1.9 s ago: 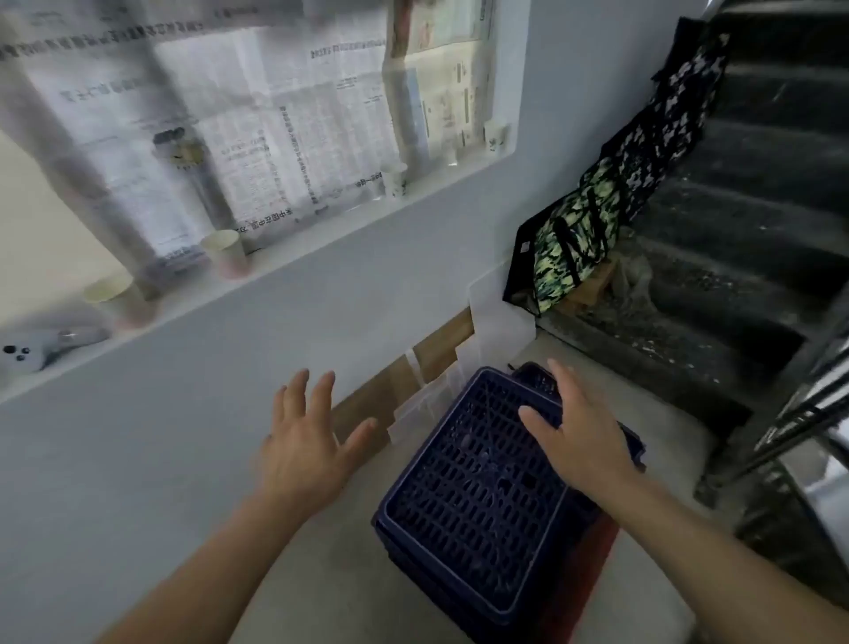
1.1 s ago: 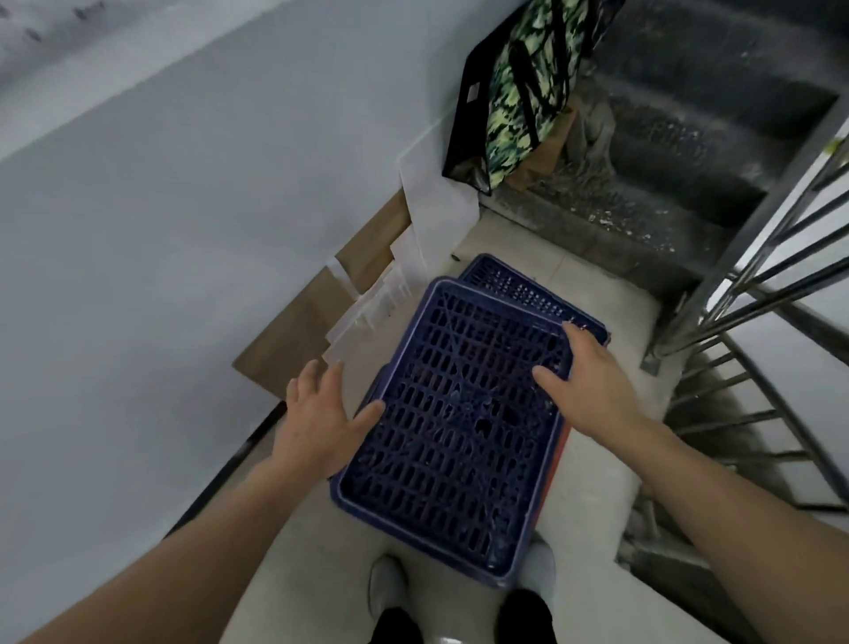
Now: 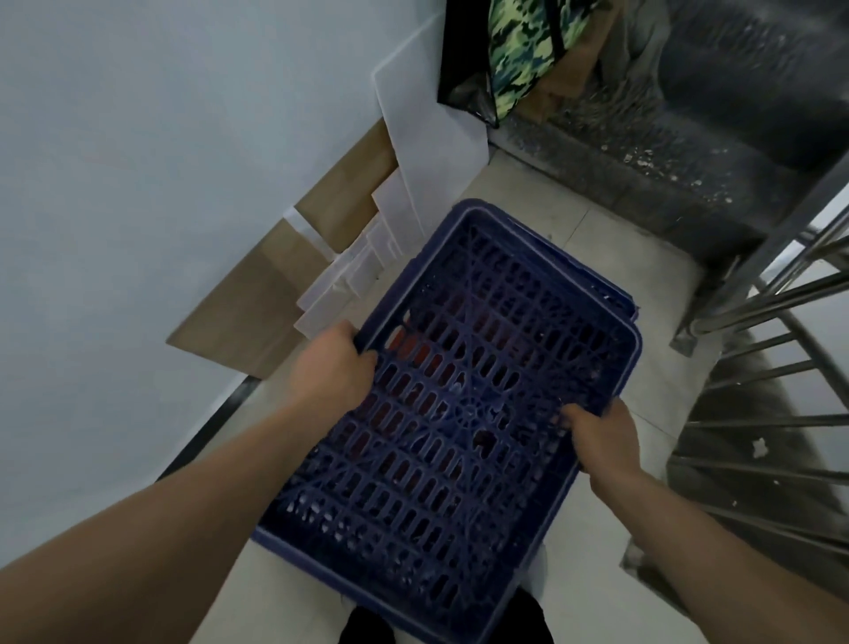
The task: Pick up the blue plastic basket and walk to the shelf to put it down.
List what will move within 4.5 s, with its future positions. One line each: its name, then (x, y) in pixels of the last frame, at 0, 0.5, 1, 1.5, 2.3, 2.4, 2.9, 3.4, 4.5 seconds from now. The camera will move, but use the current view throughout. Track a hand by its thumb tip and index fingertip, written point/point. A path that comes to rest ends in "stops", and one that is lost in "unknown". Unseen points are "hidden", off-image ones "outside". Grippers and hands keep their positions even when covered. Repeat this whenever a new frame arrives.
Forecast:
blue plastic basket: (451, 425) (417, 333) (417, 383) (424, 386) (430, 409) (431, 421) (433, 448) (426, 455) (223, 563)
left hand: (367, 349)/(357, 347) (449, 392)/(457, 377) (442, 483)/(429, 468) (278, 389)/(279, 398) (171, 391)/(246, 405) (212, 402)/(255, 421) (267, 488)/(261, 491) (262, 510)/(257, 507) outside
right hand: (561, 405)/(574, 403) (629, 302)/(683, 282) (529, 380)/(578, 328) (545, 376)/(565, 336) (658, 368)/(614, 391) (654, 366)/(599, 398) (579, 420)/(584, 443) (566, 437)/(566, 448) (419, 412)/(449, 419)

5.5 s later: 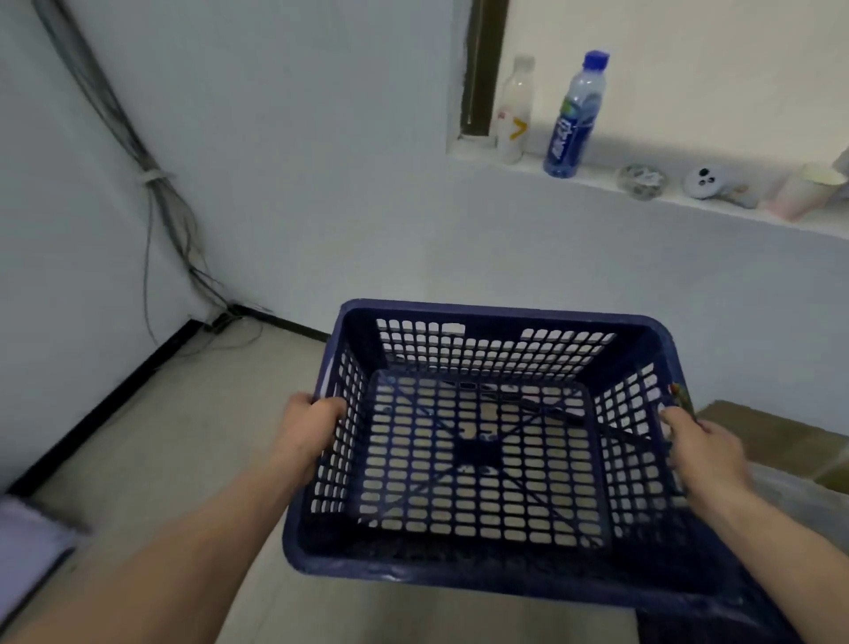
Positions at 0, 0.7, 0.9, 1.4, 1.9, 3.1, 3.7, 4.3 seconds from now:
blue plastic basket: (497, 449) (220, 387) (201, 357) (183, 329) (123, 327) (143, 403) (163, 431) (167, 436)
left hand: (342, 411)/(333, 409) (38, 412)/(37, 412) (27, 385)/(31, 388) (42, 336)/(53, 342) outside/(5, 338) (60, 468)/(72, 479) (91, 489)/(103, 501) (103, 487)/(89, 516)
right hand: (662, 411)/(656, 441) (351, 309)/(362, 338) (329, 284)/(333, 307) (301, 278)/(306, 298) (229, 275)/(249, 298) (187, 344)/(200, 344) (205, 377)/(218, 372) (208, 394)/(222, 376)

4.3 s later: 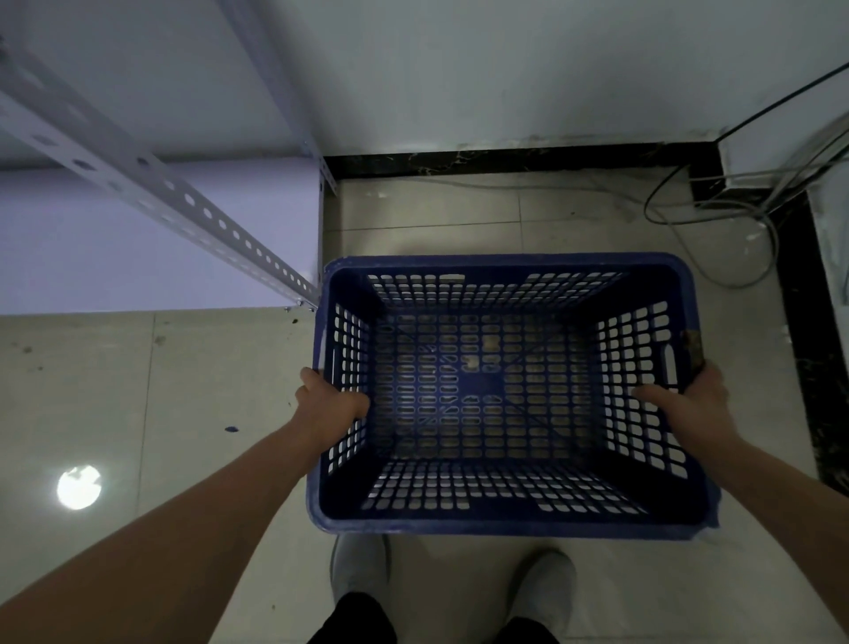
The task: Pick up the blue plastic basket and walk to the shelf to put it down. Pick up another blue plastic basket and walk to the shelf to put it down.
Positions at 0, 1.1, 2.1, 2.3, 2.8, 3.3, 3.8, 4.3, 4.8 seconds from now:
blue plastic basket: (507, 396) (552, 429) (552, 429) (552, 429) (552, 429) hidden hidden hidden hidden
left hand: (366, 409)/(327, 379) (420, 426)/(354, 331) unknown
right hand: (625, 390)/(670, 369) (624, 426)/(704, 328) unknown

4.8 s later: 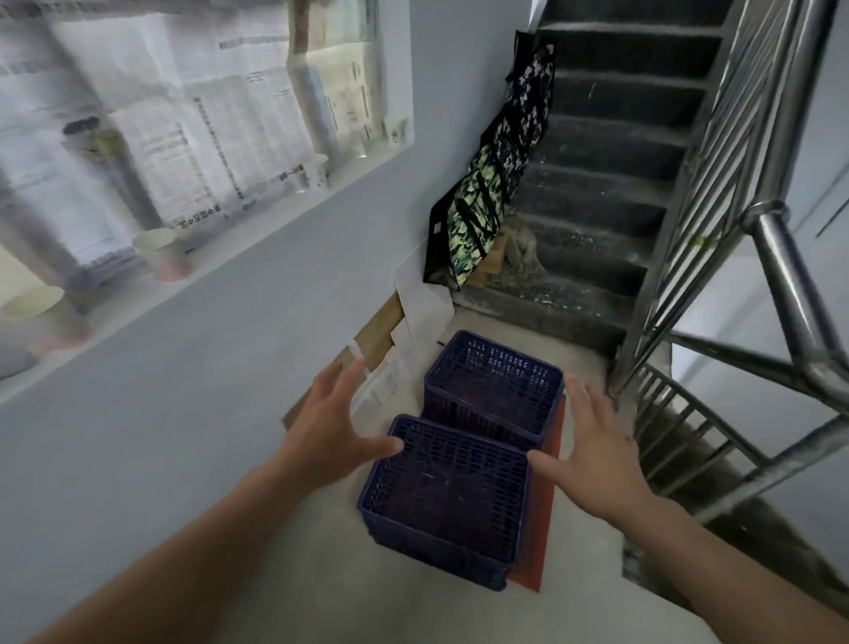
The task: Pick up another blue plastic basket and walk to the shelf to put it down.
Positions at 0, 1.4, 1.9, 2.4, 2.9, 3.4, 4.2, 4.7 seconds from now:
blue plastic basket: (447, 498) (447, 498) (447, 507) (443, 506) (453, 415) (488, 340) (500, 339) (498, 348)
left hand: (404, 443)/(363, 354) (417, 438)/(403, 408) (410, 464)/(389, 434) (402, 446)/(379, 435) (402, 345)/(383, 337) (434, 284)/(423, 278) (443, 294)/(441, 301) (453, 290)/(448, 308)
right hand: (524, 447)/(570, 369) (491, 462)/(513, 434) (494, 484)/(524, 478) (509, 475)/(522, 473) (539, 383)/(555, 388) (567, 313)/(582, 321) (588, 315)/(575, 326) (561, 312)/(563, 341)

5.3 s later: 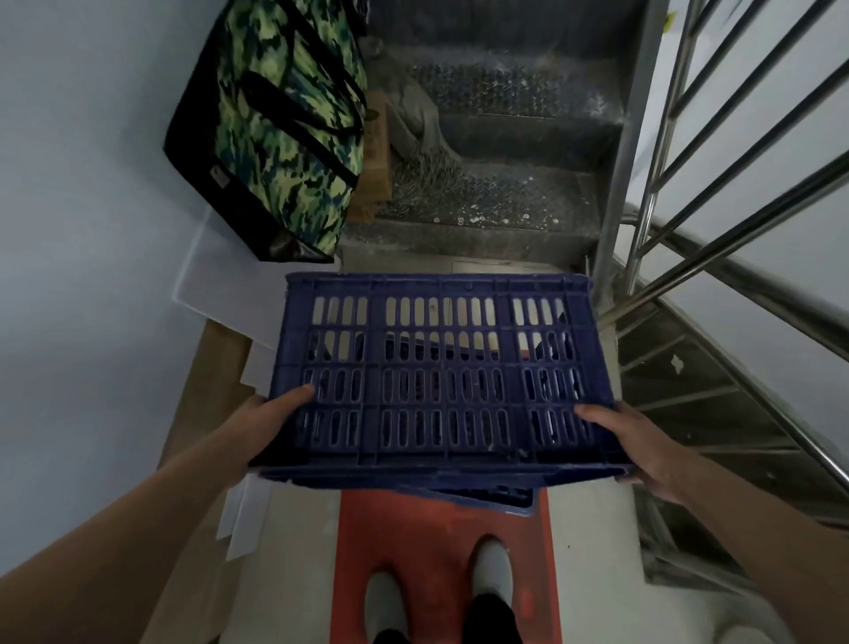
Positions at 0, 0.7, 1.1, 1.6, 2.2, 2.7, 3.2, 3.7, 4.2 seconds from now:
blue plastic basket: (440, 381) (439, 404) (442, 412) (431, 418) (431, 448) (436, 427) (438, 442) (434, 450) (435, 464)
left hand: (320, 382)/(300, 408) (326, 345)/(316, 361) (283, 310)/(296, 336) (234, 372)/(277, 389) (291, 461)/(284, 461) (311, 463)/(295, 454) (319, 451)/(298, 421) (293, 465)/(269, 439) (293, 483)/(280, 466)
right hand: (566, 405)/(577, 404) (552, 362)/(555, 368) (600, 337)/(578, 357) (647, 392)/(600, 416) (573, 457)/(577, 456) (578, 436)/(593, 429) (557, 420)/(573, 398) (578, 413)/(595, 399) (565, 410)/(565, 416)

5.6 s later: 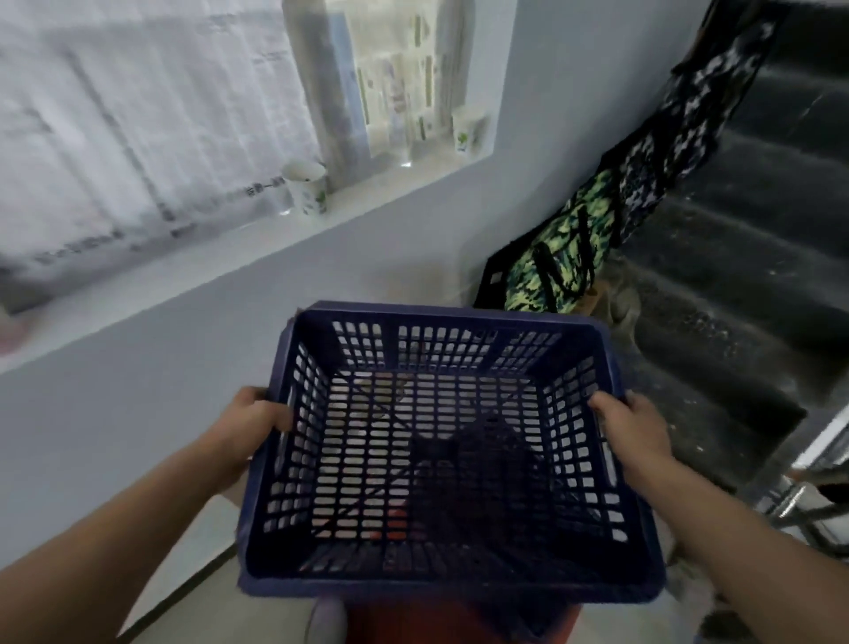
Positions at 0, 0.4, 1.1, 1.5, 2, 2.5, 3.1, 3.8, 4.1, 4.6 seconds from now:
blue plastic basket: (444, 454) (298, 579) hidden hidden hidden hidden hidden hidden hidden hidden
left hand: (286, 431)/(281, 403) outside/(17, 637) unknown
right hand: (593, 395)/(598, 403) (436, 414)/(459, 405) outside unknown

